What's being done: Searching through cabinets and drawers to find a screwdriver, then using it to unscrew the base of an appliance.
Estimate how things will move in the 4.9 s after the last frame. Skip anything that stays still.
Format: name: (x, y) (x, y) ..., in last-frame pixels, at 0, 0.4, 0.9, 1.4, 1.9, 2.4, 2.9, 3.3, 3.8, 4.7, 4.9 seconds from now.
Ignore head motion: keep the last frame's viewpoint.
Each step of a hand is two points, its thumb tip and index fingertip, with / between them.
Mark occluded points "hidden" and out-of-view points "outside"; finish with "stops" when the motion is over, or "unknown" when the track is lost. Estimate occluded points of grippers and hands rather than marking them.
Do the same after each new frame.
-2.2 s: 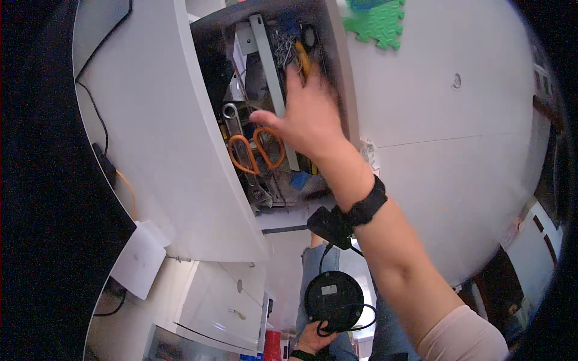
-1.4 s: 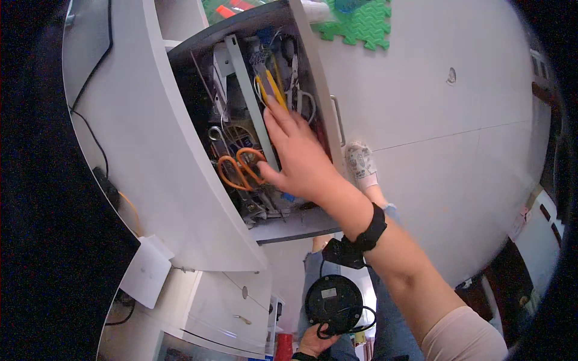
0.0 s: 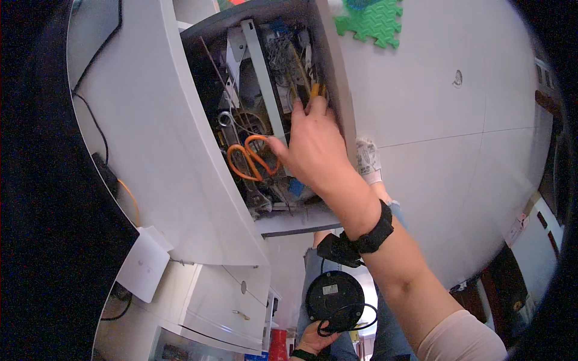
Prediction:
round black appliance base with cord: (335, 301) (336, 301) (338, 300) (332, 300) (329, 300) (330, 300) (332, 300) (336, 300) (339, 299) (345, 295) (349, 292)
white tool drawer: (275, 117) (275, 117) (281, 122) (277, 123) (273, 124) (279, 126) (301, 121) (289, 133) stops
yellow utility knife: (316, 92) (339, 115) stops
left hand: (327, 322)/(328, 317) (340, 334)/(333, 327) (339, 335)/(338, 327) (333, 337)/(327, 330) (323, 321)/(324, 317) (320, 323)/(324, 319) (329, 325)/(328, 319) (339, 334)/(333, 328) (346, 334)/(333, 327) (336, 316)/(341, 312) (339, 319)/(342, 313)
right hand: (277, 138)/(305, 104) (302, 202)/(293, 154) (342, 205)/(366, 167) (348, 212)/(356, 172) (346, 217)/(356, 173) (361, 210)/(367, 170) (385, 195)/(389, 169) (316, 176)/(303, 140) (266, 112)/(270, 108) (279, 125)/(280, 118) (281, 120)/(282, 114)

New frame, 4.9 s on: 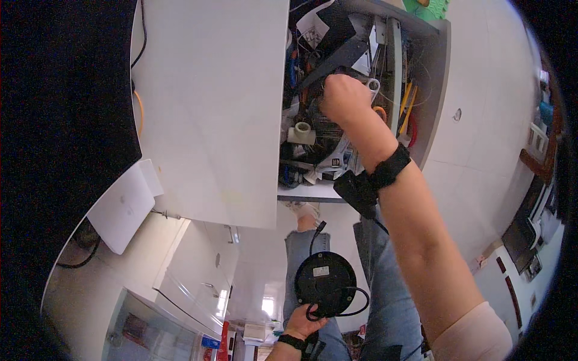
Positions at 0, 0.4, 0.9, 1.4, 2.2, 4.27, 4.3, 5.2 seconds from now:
short yellow and black screwdriver: hidden hidden hidden hidden (343, 127) (306, 159) stops
left hand: (312, 309)/(315, 304) (317, 304)/(318, 299) (314, 302)/(322, 292) (315, 303)/(323, 293) (316, 303)/(323, 291) (309, 299)/(317, 284) stops
right hand: (332, 97)/(332, 93) (327, 102)/(328, 96) (323, 100)/(322, 98) (322, 98)/(325, 90) (351, 134)/(345, 119) (367, 172)/(380, 149) (366, 176)/(380, 153) (403, 209)/(402, 196)

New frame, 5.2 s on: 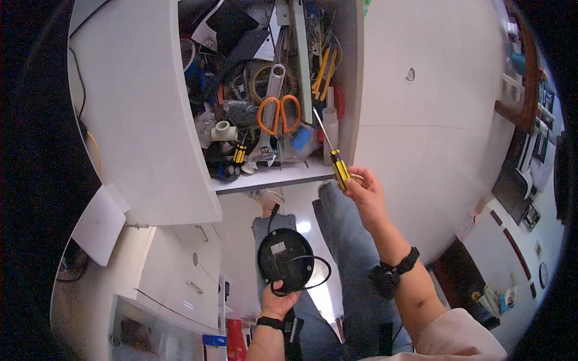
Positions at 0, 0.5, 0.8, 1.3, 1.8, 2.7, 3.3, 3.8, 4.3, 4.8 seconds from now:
round black appliance base with cord: (285, 259) (291, 258) (292, 257) (303, 290) (299, 327) (287, 335) (292, 339) (294, 338) stops
long yellow and black screwdriver: (335, 157) (355, 181) (368, 216) (384, 308) (374, 351) (363, 359) outside (361, 348) (360, 349) (355, 358)
left hand: (279, 285)/(286, 269) (287, 281)/(289, 268) (287, 282)/(289, 272) (304, 324)/(290, 293) (299, 357)/(285, 331) outside/(276, 336) (293, 360)/(277, 334) (296, 359)/(280, 334) outside/(284, 339) (298, 360)/(287, 340)
right hand: (347, 181)/(347, 168) (366, 207)/(358, 193) (376, 238)/(365, 225) (397, 319)/(402, 302) (393, 356)/(393, 346) outside/(382, 356) outside/(377, 356) (376, 354)/(375, 343) (375, 358)/(380, 348) outside/(370, 351)

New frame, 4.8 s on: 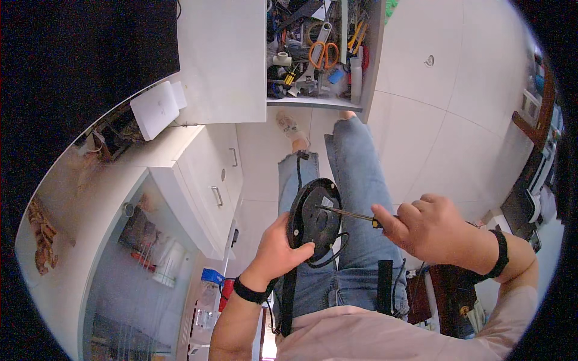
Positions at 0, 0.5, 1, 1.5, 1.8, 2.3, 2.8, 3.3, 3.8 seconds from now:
round black appliance base with cord: (314, 218) (328, 229) (352, 269) (419, 265) (458, 252) (500, 238) (542, 207) (551, 195) (557, 181)
long yellow and black screwdriver: (370, 219) (402, 240) (424, 288) (455, 284) (475, 271) (495, 258) (533, 228) (547, 211) (555, 198)
left hand: (311, 243)/(305, 218) (325, 258)/(315, 225) (340, 296)/(337, 263) (403, 289)/(415, 260) (447, 273)/(455, 248) (492, 256)/(498, 235) (541, 216)/(542, 204) (551, 202)/(551, 194) (557, 185)/(556, 178)
right hand: (395, 232)/(384, 208) (420, 250)/(421, 241) (436, 295)/(444, 287) (460, 289)/(459, 282) (469, 280)/(473, 276) (492, 266)/(491, 260) (531, 237)/(529, 233) (546, 219)/(546, 214) (554, 205)/(555, 195)

